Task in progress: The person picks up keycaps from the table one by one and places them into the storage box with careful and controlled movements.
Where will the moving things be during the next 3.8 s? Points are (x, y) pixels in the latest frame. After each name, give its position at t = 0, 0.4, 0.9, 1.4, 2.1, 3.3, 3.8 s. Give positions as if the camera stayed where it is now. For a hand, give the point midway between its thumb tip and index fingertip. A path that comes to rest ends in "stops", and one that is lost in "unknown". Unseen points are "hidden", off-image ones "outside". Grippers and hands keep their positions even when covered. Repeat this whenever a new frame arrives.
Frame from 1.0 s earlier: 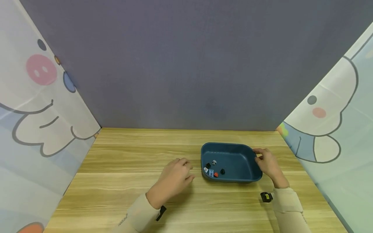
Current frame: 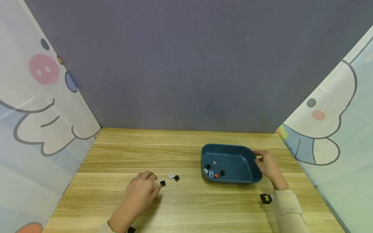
wide beige patterned keycap: hidden (154, 192) (154, 193) (154, 191) (175, 175) (226, 158) hidden
left hand: (156, 188) (152, 196) (150, 200) (152, 199) (172, 179) (227, 162) (226, 162)

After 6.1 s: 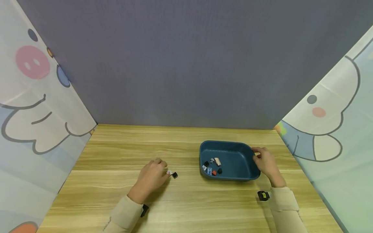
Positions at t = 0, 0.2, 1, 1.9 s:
small white keycap: (170, 172) (170, 172) (169, 173) (176, 162)
left hand: (166, 174) (165, 180) (164, 180) (172, 167)

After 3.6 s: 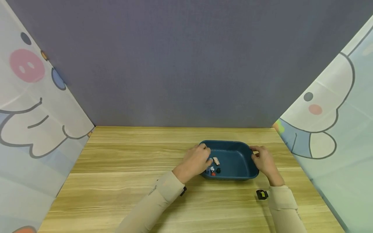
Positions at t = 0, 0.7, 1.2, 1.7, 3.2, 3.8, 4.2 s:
small black keycap: hidden hidden (160, 182) (160, 182) (164, 176) (188, 164) (210, 162)
left hand: (211, 160) (180, 164) (163, 172) (156, 184) (160, 182) (185, 169) (208, 166)

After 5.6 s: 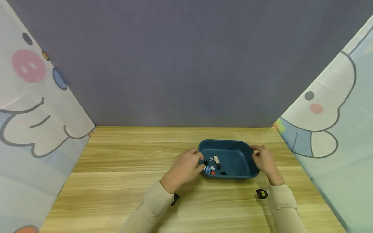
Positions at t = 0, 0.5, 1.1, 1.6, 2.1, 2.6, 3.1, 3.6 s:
small black keycap: hidden hidden (175, 174) (174, 174) (174, 174) (176, 172) (189, 159) (214, 156)
left hand: (204, 166) (182, 169) (170, 178) (169, 182) (171, 182) (172, 178) (186, 165) (213, 160)

